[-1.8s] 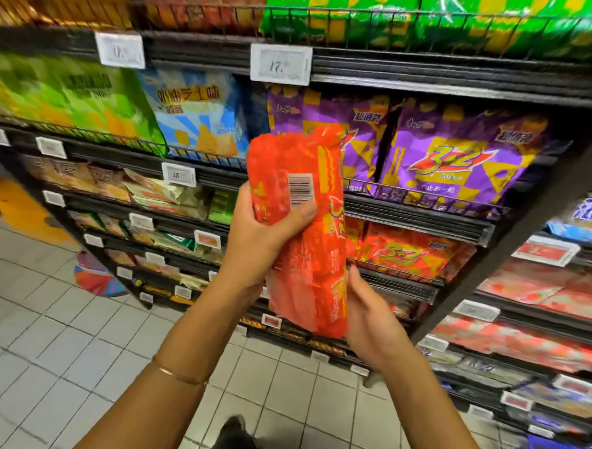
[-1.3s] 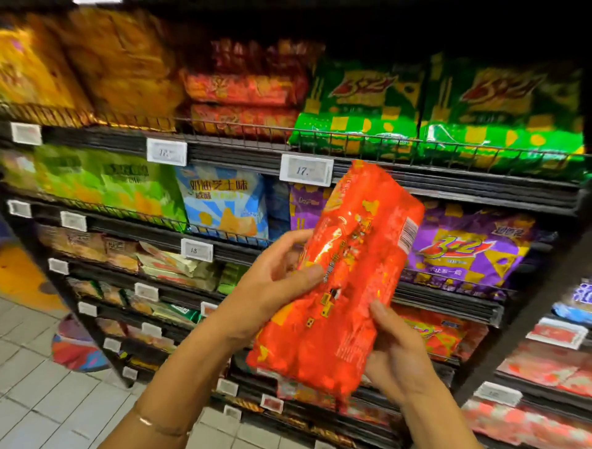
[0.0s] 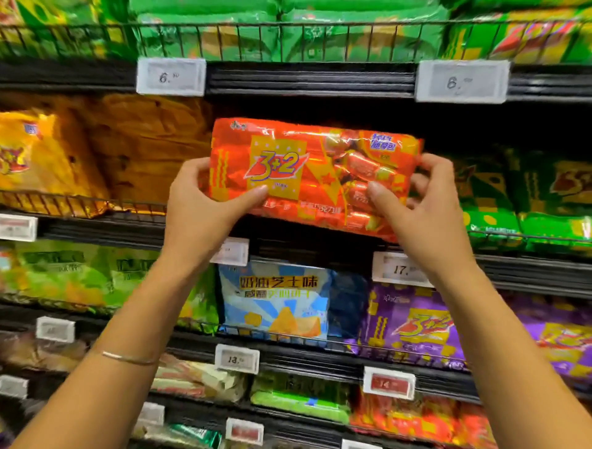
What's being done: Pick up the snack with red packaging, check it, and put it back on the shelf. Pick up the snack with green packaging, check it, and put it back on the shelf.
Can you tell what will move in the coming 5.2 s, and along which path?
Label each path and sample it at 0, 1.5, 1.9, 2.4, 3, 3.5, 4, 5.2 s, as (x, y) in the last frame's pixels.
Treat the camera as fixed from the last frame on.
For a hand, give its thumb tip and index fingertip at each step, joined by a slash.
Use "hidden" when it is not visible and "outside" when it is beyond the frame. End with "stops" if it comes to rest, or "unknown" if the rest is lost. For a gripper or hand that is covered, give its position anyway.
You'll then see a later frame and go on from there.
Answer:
red 3+2 biscuit pack: (313, 178) (277, 201) (277, 201) (277, 201) (277, 201) (277, 201) (277, 201) hidden
green 3+2 biscuit pack: (481, 199) (481, 199) (469, 187) (507, 162) (467, 292) (412, 442) outside outside
left hand: (265, 188)/(222, 163) (446, 216)/(422, 184) (442, 198)/(422, 161) (435, 172)/(427, 128) (446, 297)/(415, 271) (374, 419)/(366, 403) outside outside
right hand: (368, 186)/(406, 157) (478, 196)/(518, 204) (490, 191)/(513, 184) (546, 166)/(553, 132) (575, 296)/(583, 253) (483, 441)/(459, 413) outside outside

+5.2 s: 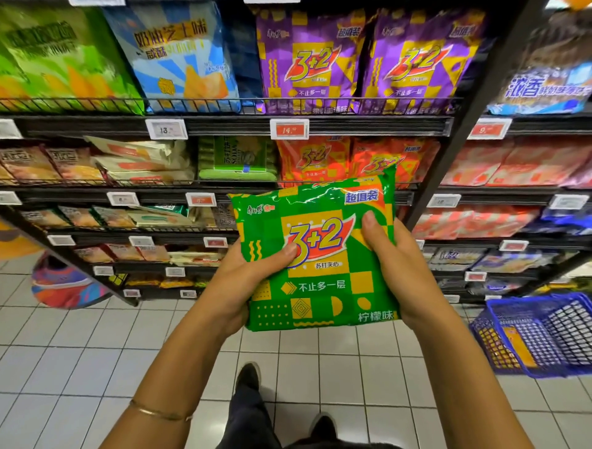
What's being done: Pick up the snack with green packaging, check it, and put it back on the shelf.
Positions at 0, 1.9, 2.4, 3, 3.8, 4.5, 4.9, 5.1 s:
green 3+2 biscuit pack: (316, 252) (347, 253) (344, 261) (344, 262) (338, 263) (337, 261) (338, 259) (337, 256)
left hand: (293, 252)/(291, 235) (314, 251)/(335, 251) (316, 262)/(306, 238) (317, 269)/(309, 247) (314, 258)/(303, 244) (303, 256)/(300, 242) (303, 250)/(300, 241) (302, 247)/(300, 239)
right hand: (366, 215)/(355, 213) (420, 206)/(374, 210) (385, 234)/(376, 224) (384, 243)/(381, 223) (400, 221)/(377, 220) (410, 231)/(400, 246) (408, 227)/(397, 242) (407, 222)/(388, 233)

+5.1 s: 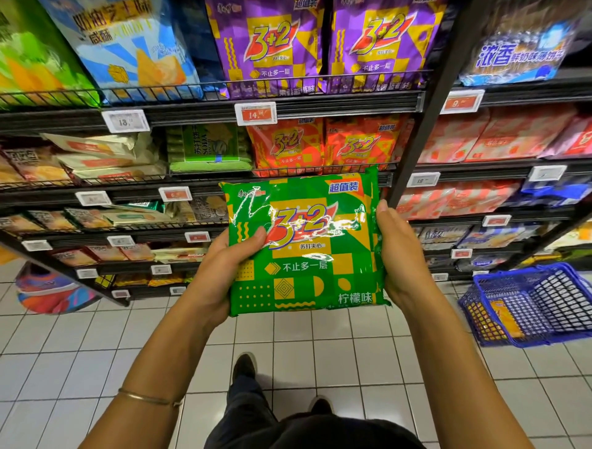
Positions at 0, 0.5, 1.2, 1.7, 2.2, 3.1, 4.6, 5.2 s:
green 3+2 biscuit pack: (303, 243) (300, 238) (301, 247) (299, 248) (321, 238) (281, 243) (290, 161) (316, 74)
left hand: (265, 236)/(267, 228) (255, 226)/(266, 219) (244, 220)/(270, 221) (264, 253)/(265, 238) (247, 229)/(267, 222) (263, 235)/(265, 226) (241, 158)/(268, 152) (251, 128)/(241, 115)
right hand: (376, 202)/(357, 216) (358, 205)/(345, 211) (349, 215)/(327, 226) (346, 241)/(345, 209) (364, 222)/(348, 210) (345, 230)/(341, 227) (400, 137)/(340, 144) (344, 131)/(344, 102)

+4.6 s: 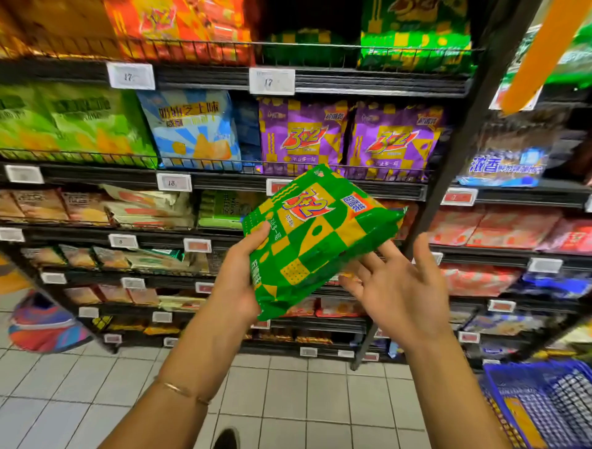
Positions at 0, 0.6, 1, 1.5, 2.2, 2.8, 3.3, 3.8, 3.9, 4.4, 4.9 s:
green 3+2 biscuit pack: (314, 236) (342, 176) (343, 178) (340, 199) (356, 225) (339, 151) outside outside (313, 4) outside (307, 14)
left hand: (275, 229)/(297, 227) (290, 211)/(278, 196) (289, 189)/(306, 209) (323, 248)/(361, 274) (298, 230)/(288, 189) (309, 134)/(294, 126) outside (293, 10)/outside (290, 17)/outside (354, 19)/outside (372, 12)/outside
right hand: (406, 229)/(356, 227) (361, 220)/(362, 197) (405, 162)/(361, 162) (416, 168)/(383, 163) (378, 233)/(390, 191) (386, 140)/(368, 152) outside outside outside outside/(369, 7) (430, 15)/outside

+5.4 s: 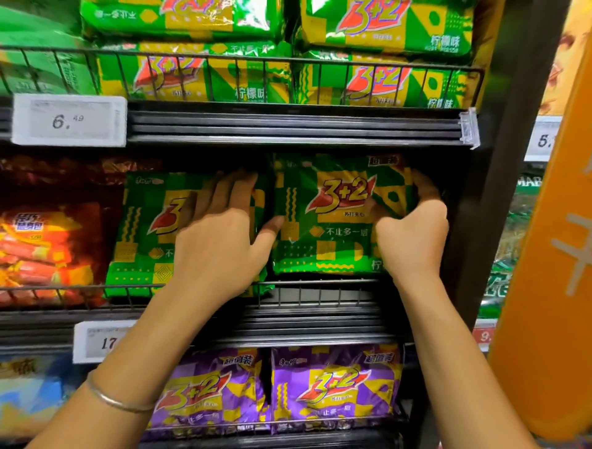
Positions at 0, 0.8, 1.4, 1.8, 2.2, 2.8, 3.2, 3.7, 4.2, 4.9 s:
green 3+2 biscuit pack: (180, 231) (206, 235) (183, 227) (179, 228) (180, 226) (188, 226) (197, 224) (206, 230) (205, 231) (211, 201)
green 3+2 biscuit pack: (342, 215) (333, 212) (324, 208) (321, 219) (322, 238) (334, 274) (339, 294) (331, 334) (293, 340) (285, 306)
left hand: (276, 218)/(250, 176) (243, 247)/(219, 173) (246, 250)/(191, 187) (236, 247)/(186, 192) (226, 219)/(171, 196) (209, 203)/(156, 193) (200, 217)/(162, 200) (184, 277)/(178, 220) (199, 279)/(184, 207) (189, 230)/(171, 169)
right hand: (375, 214)/(395, 193) (369, 213)/(377, 192) (355, 195)/(358, 182) (356, 192)/(366, 181) (364, 218)/(375, 211) (380, 261)/(405, 227) (384, 284)/(411, 246) (384, 330)/(411, 290) (343, 341)/(369, 307) (335, 305)/(361, 273)

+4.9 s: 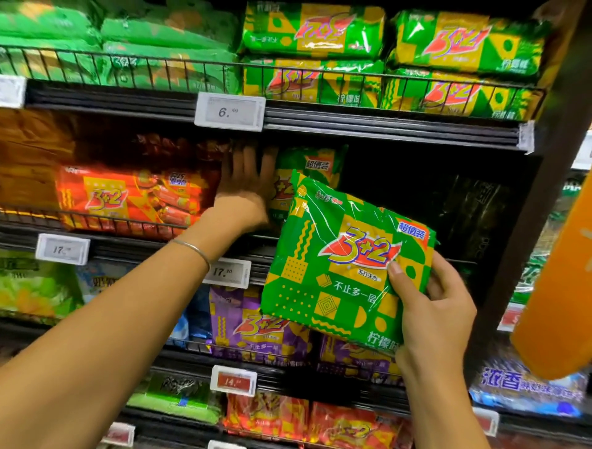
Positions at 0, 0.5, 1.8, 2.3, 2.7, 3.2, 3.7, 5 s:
green 3+2 biscuit pack: (291, 181) (282, 183) (267, 192) (263, 190) (268, 192) (268, 192) (271, 190) (253, 213)
green 3+2 biscuit pack: (350, 264) (349, 262) (341, 260) (339, 267) (341, 269) (332, 279) (327, 286) (242, 402)
left hand: (272, 201)/(265, 152) (267, 199)/(272, 142) (246, 162)/(248, 145) (233, 168)/(225, 158) (221, 167)/(228, 156) (223, 163)/(223, 150) (231, 173)/(210, 147) (157, 372)/(204, 364)
right hand: (391, 266)/(414, 246) (391, 262)/(414, 242) (379, 262)/(404, 243) (378, 268)/(403, 248) (381, 270)/(407, 250) (372, 276)/(399, 255) (366, 286)/(394, 264) (309, 370)/(292, 351)

